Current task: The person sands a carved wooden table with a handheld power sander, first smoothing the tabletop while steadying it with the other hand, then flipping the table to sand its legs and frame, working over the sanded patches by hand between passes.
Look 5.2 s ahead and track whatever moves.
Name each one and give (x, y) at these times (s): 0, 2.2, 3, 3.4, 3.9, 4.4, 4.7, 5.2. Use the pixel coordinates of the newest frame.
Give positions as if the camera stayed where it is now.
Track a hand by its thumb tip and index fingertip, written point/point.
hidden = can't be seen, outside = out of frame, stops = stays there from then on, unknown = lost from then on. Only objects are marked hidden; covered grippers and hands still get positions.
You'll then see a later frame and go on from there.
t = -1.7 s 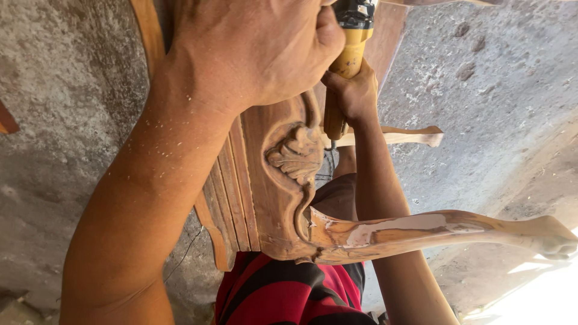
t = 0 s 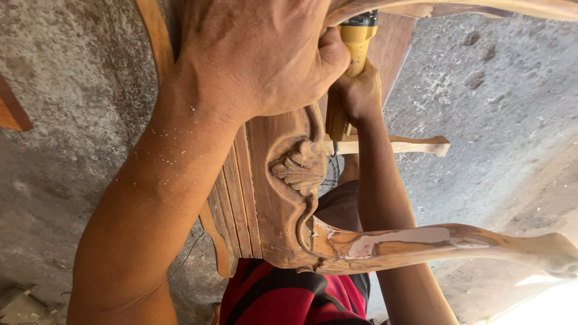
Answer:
carved wooden table: (298, 164) (300, 164) (299, 166) (299, 165) (300, 166) (299, 166) (300, 164) (305, 153)
yellow handheld power sander: (354, 60) (424, 67) (357, 53) (361, 67) (355, 70) (351, 64) (396, 63) (437, 70)
left hand: (316, 28)/(305, 15) (305, 12)/(297, 36) (314, 25)/(303, 42) (314, 23)/(303, 38) (314, 23)/(298, 48) (306, 25)/(290, 48) (295, 19)/(290, 37) (260, 23)/outside
right hand: (328, 71)/(337, 63) (403, 75)/(403, 70) (337, 59)/(334, 50) (335, 83)/(334, 69) (325, 84)/(329, 68) (332, 75)/(334, 69) (375, 68)/(383, 65) (415, 84)/(418, 74)

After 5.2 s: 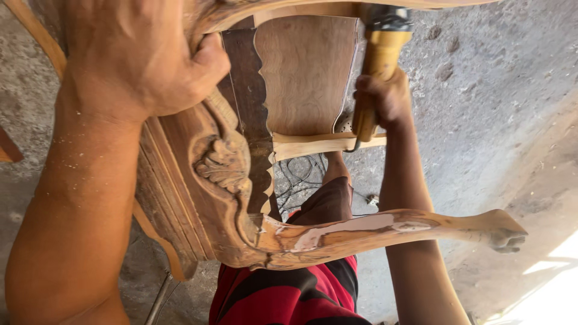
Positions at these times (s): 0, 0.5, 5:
carved wooden table: (244, 153) (272, 139) (276, 149)
yellow handheld power sander: (379, 65) (404, 62) (441, 61)
left hand: (179, 38)/(173, 11) (292, 24)/outside (267, 50)/(238, 4)
right hand: (361, 80)/(364, 71) (386, 75)/(391, 67) (423, 72)/(427, 63)

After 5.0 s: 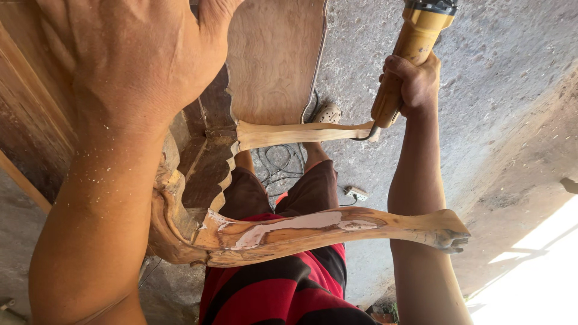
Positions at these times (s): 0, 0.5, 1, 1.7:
yellow handheld power sander: (409, 52) (398, 63) (381, 51) (418, 49)
right hand: (390, 63)/(396, 54) (377, 78)/(381, 64) (361, 63)/(369, 56) (405, 65)/(406, 58)

